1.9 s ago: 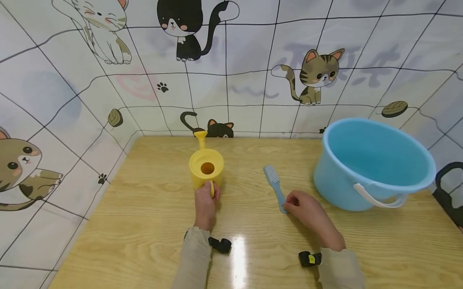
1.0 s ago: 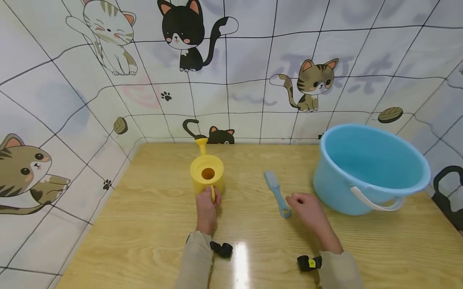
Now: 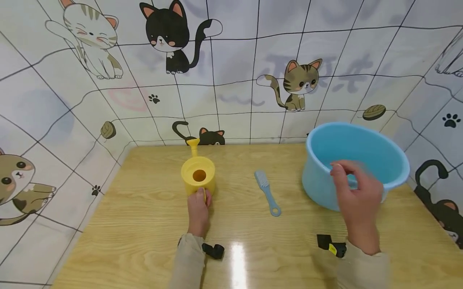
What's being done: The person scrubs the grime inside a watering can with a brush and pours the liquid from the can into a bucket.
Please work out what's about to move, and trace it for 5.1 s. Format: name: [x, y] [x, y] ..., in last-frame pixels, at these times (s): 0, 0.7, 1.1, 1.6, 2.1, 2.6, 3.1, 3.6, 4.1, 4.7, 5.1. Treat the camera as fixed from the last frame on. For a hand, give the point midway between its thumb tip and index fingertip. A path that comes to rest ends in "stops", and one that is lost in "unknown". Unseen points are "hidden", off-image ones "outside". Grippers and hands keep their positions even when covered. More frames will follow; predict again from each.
yellow watering can: [199, 175] [200, 175] [199, 175] [201, 174] [200, 171] [209, 166] [220, 156] [247, 149] [262, 145] [275, 143] [277, 143]
light blue plastic bucket: [353, 166] [353, 166] [352, 165] [348, 166] [345, 168] [344, 167] [344, 167] [345, 170] [344, 169] stops
left hand: [208, 195] [209, 195] [209, 195] [210, 194] [209, 193] [217, 187] [231, 179] [254, 175] [271, 171] [284, 172] [288, 170]
right hand: [340, 165] [412, 168] [399, 170] [394, 170] [393, 168] [395, 166] [395, 167] [399, 167] [398, 166] stops

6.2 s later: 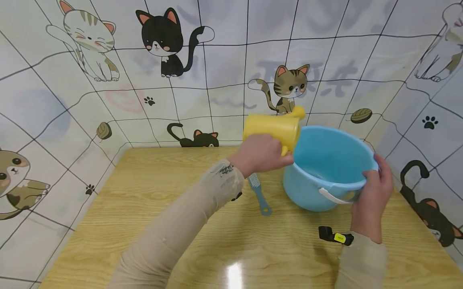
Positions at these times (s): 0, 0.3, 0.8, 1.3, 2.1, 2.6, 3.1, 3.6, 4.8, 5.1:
yellow watering can: [272, 131] [274, 130] [280, 128] [283, 126] [285, 124] [289, 125] [292, 127] stops
left hand: [283, 158] [283, 156] [288, 154] [290, 153] [287, 150] [290, 153] [289, 156] stops

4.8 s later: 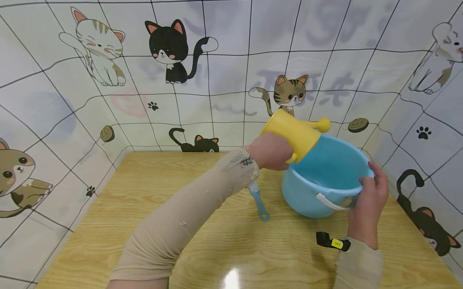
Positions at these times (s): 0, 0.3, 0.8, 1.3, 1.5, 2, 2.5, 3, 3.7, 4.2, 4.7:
yellow watering can: [292, 134] [292, 134] [292, 134] [292, 134] [292, 135] [290, 136] [283, 137] [271, 141] [266, 148] [261, 154] [261, 159]
left hand: [285, 162] [286, 161] [285, 162] [286, 163] [287, 165] [287, 167] [286, 170] [280, 172] [279, 178] [278, 185] [278, 188]

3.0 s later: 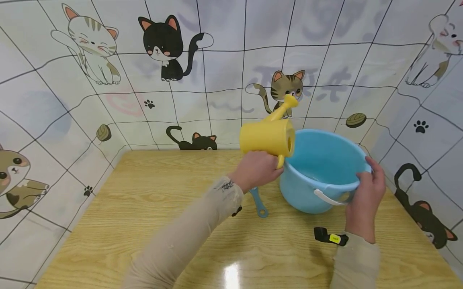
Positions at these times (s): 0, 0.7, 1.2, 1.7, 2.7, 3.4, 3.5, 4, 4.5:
yellow watering can: [268, 137] [263, 145] [258, 151] [258, 156] [257, 159] [242, 160] [238, 160] [226, 159] [214, 160]
left hand: [278, 168] [276, 175] [276, 181] [275, 185] [276, 188] [265, 183] [261, 182] [246, 177] [232, 176]

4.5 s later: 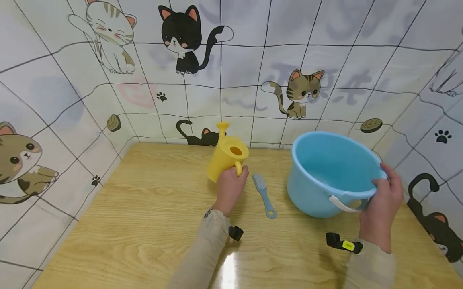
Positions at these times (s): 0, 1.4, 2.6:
yellow watering can: [227, 158] [173, 167] [162, 173]
light blue plastic bucket: [335, 174] [342, 176] [344, 177]
left hand: [245, 175] [176, 181] [165, 187]
right hand: [383, 172] [389, 178] [392, 179]

